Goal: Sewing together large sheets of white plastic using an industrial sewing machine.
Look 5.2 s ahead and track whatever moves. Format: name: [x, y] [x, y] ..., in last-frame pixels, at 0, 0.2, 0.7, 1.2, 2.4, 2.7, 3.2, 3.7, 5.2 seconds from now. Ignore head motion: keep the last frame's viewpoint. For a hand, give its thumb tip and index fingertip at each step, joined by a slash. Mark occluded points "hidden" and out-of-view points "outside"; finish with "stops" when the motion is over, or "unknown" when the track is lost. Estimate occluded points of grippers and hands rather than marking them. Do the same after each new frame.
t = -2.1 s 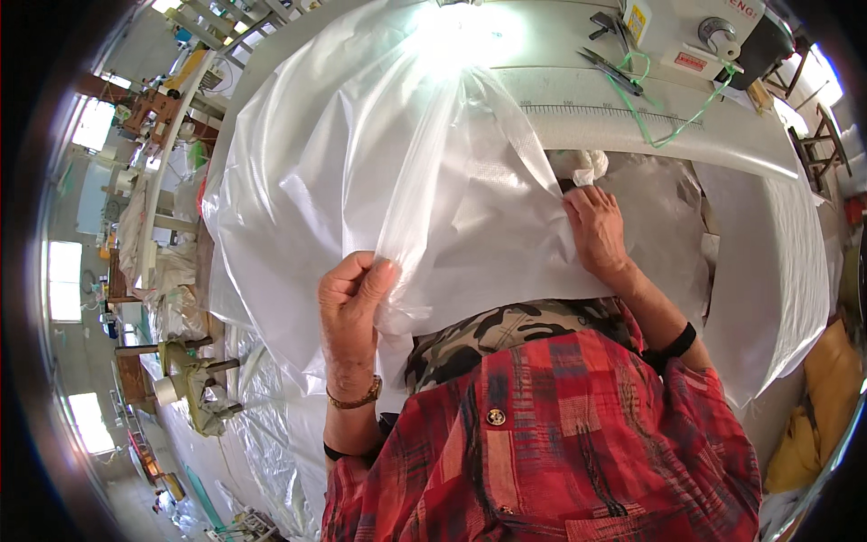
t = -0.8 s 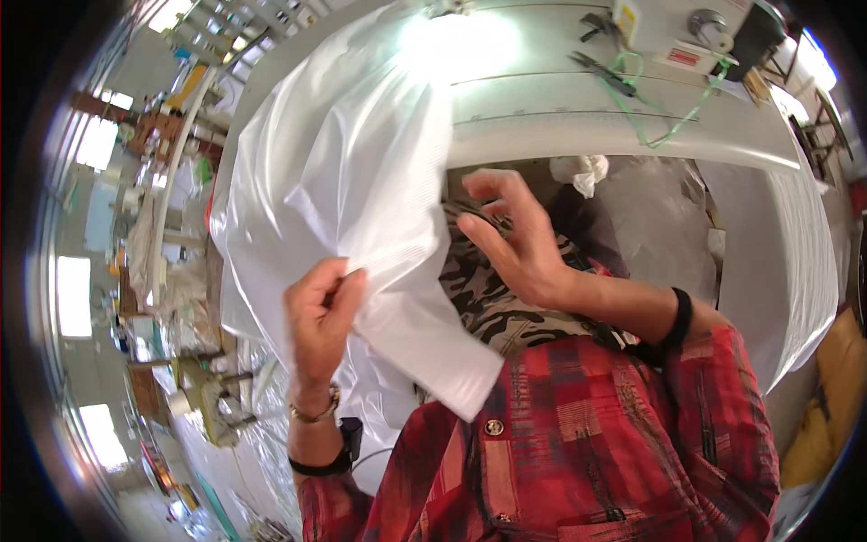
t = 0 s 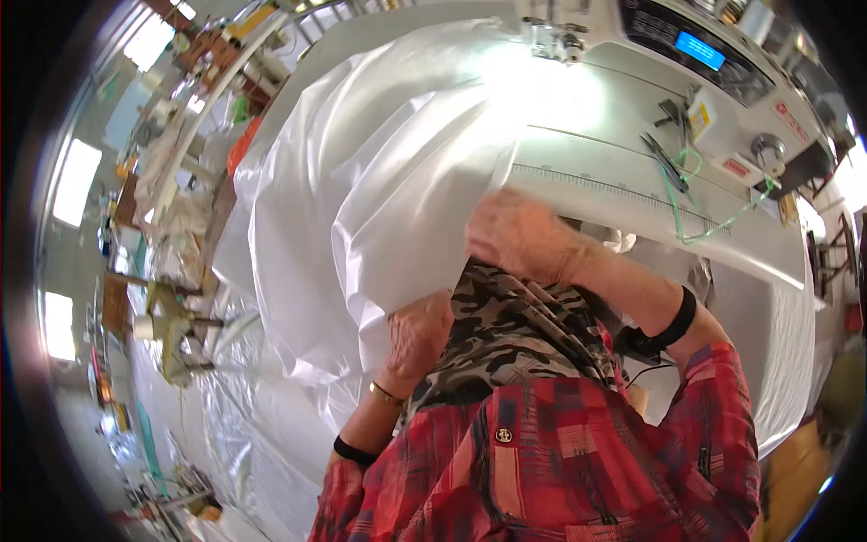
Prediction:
large white plastic sheet: [373, 203] [365, 219] [362, 219] [360, 213] [395, 134] [380, 133] [392, 155] [393, 171] [412, 184]
left hand: [444, 307]/[445, 306] [442, 305]/[443, 294] [458, 303]/[455, 275] [436, 291]/[438, 278] [509, 213]/[505, 215] [525, 167]/[517, 168] [545, 213]/[529, 152] [401, 341]/[398, 344] [425, 264]/[428, 267]
right hand: [471, 247]/[480, 237] [473, 228]/[482, 219] [470, 273]/[473, 258] [490, 218]/[502, 195] [520, 140]/[544, 126] [534, 138]/[544, 117] [555, 121]/[557, 110] [557, 216]/[573, 188] [552, 207]/[556, 187]

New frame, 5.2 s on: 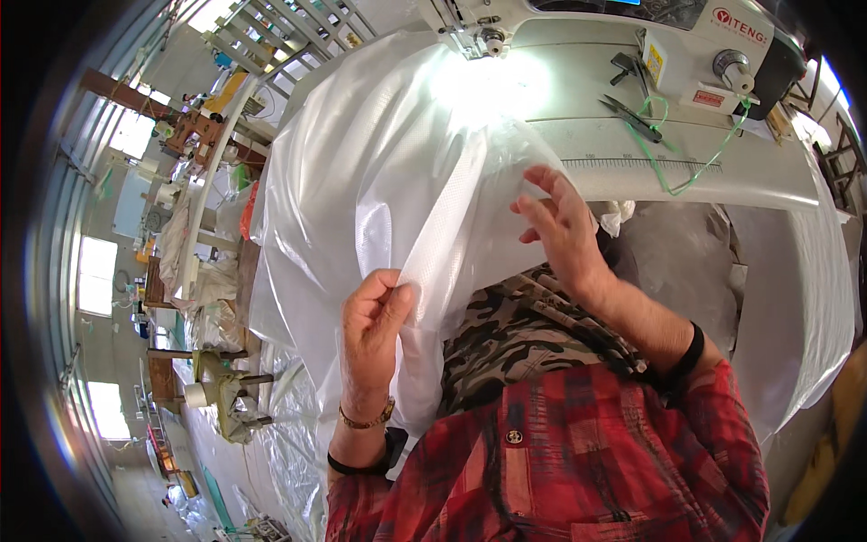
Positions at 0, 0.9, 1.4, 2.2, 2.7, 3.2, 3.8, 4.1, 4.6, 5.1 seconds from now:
large white plastic sheet: [379, 217] [404, 222] [406, 215] [378, 241] [372, 245] [347, 215] [361, 238] [360, 232] [362, 226] [362, 219]
left hand: [409, 285]/[415, 286] [485, 308]/[477, 313] [479, 294]/[477, 307] [501, 293]/[501, 245] [485, 251]/[492, 242] [467, 209]/[456, 217] [477, 259]/[477, 272] [484, 267]/[482, 280] [476, 265]/[455, 228] [472, 255]/[469, 232]
right hand: [518, 200]/[522, 179] [490, 363]/[502, 355] [499, 371]/[508, 348] [514, 253]/[504, 238] [507, 268]/[492, 246] [409, 267]/[398, 238] [488, 246]/[483, 235] [495, 252]/[490, 245] [486, 251]/[487, 243] [482, 199]/[489, 185]

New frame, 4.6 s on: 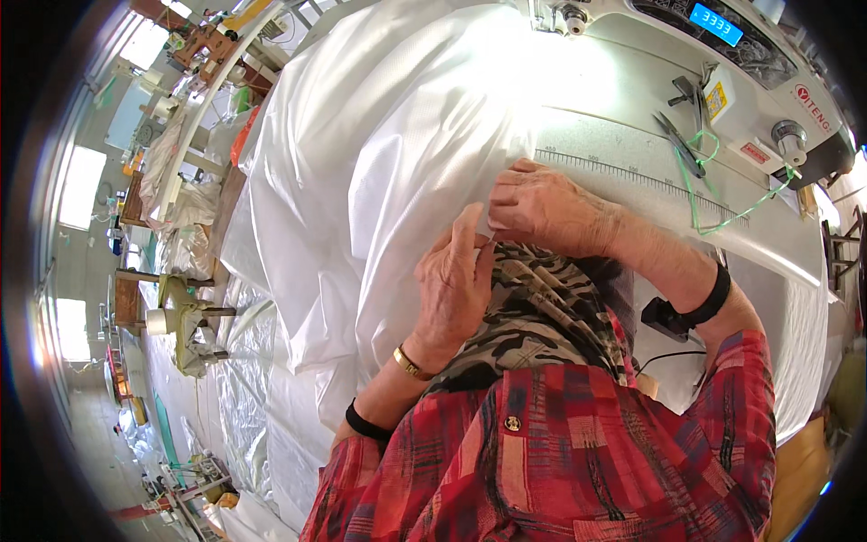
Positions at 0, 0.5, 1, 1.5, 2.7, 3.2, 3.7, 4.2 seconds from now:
large white plastic sheet: [373, 176] [375, 169] [382, 146] [383, 126] [381, 107] [385, 103] [393, 110] [381, 111]
left hand: [489, 248]/[479, 204] [490, 238]/[492, 212] [509, 242]/[514, 230] [521, 177]/[519, 174] [517, 81]/[501, 93] [532, 95]/[519, 101] [521, 124]/[517, 127] [517, 99]/[511, 102]
right hand: [502, 235]/[505, 227] [513, 180]/[523, 166] [514, 129]/[540, 101] [528, 121]/[551, 94] [528, 122]/[527, 100] [553, 93]/[557, 94] [553, 102]/[554, 90] [553, 100]/[558, 103]

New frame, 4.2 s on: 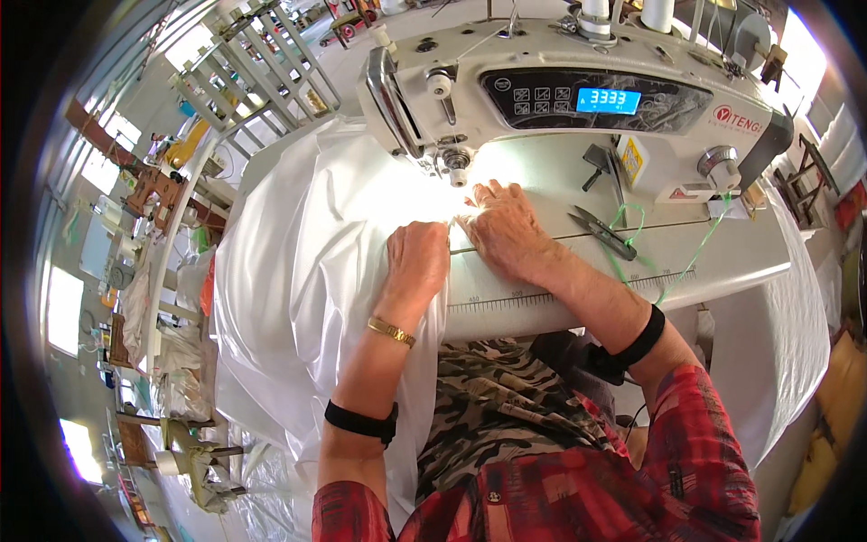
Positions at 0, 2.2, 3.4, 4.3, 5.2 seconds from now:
large white plastic sheet: [318, 285] [300, 369] [247, 412] [373, 380] [354, 394]
left hand: [438, 236]/[434, 239] [467, 453]/[461, 431] unknown
right hand: [471, 226]/[478, 223] [327, 387]/[322, 390] [418, 432]/[418, 439] [548, 370]/[548, 366] [427, 436]/[430, 418]

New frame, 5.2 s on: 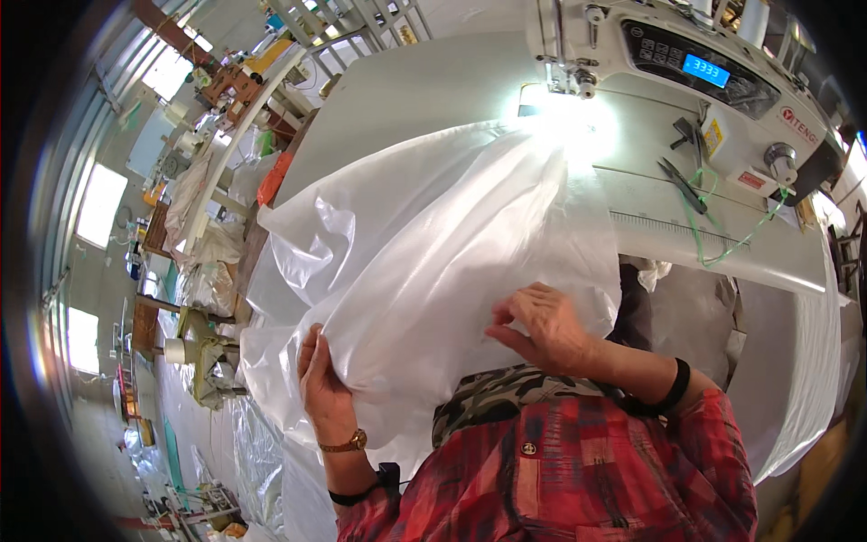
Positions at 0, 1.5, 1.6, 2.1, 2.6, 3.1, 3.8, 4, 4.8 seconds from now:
large white plastic sheet: [420, 278] [449, 258] [447, 260] [450, 266] [459, 261] [468, 250] [487, 246] [482, 258] [450, 272]
left hand: [317, 339]/[317, 323] [505, 321]/[480, 309] [502, 320]/[480, 309] [498, 303]/[493, 306] [513, 311]/[502, 315] [492, 297]/[494, 308] [495, 285]/[497, 283] [541, 313]/[541, 312] [532, 308]/[521, 311]
right hand: [491, 326]/[498, 308] [469, 365]/[471, 361] [468, 372]/[472, 367] [531, 325]/[541, 312] [512, 354]/[528, 349] [498, 357]/[502, 348] [538, 309]/[541, 292] [606, 299]/[621, 291] [534, 374]/[541, 356]

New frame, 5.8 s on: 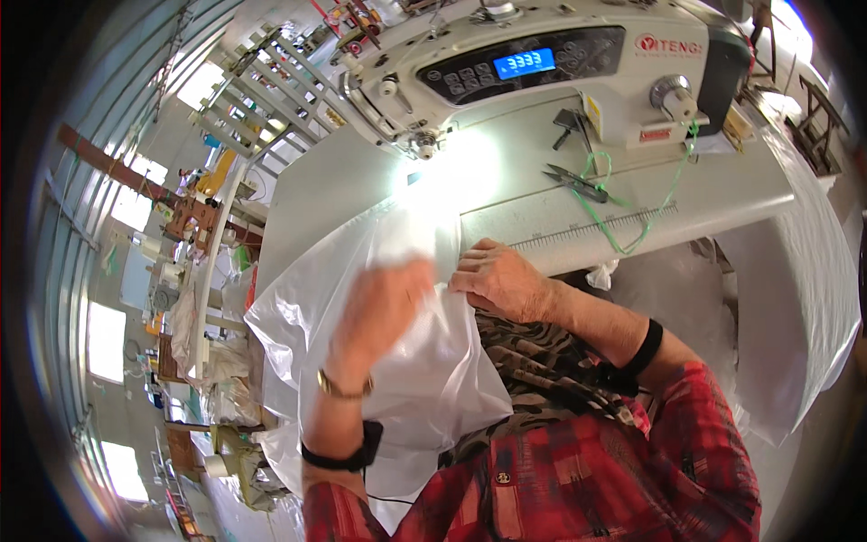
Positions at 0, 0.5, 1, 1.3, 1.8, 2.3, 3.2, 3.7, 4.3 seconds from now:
large white plastic sheet: [373, 352] [380, 336] [372, 349] [374, 345] [359, 340] stops
left hand: [424, 282]/[428, 280] [409, 222]/[389, 226] [417, 195]/[409, 194] [409, 193]/[404, 189] [447, 194]/[429, 203] [444, 211]/[437, 218] [435, 210]/[437, 204] [445, 216]/[442, 222] [443, 215]/[440, 201]
right hand: [468, 300]/[460, 290] [475, 302]/[466, 295] [475, 304]/[461, 299] [471, 306]/[457, 300] [466, 312]/[456, 304] [470, 311]/[455, 301] [447, 180]/[445, 178] [445, 190]/[447, 184] [457, 190]/[447, 185]

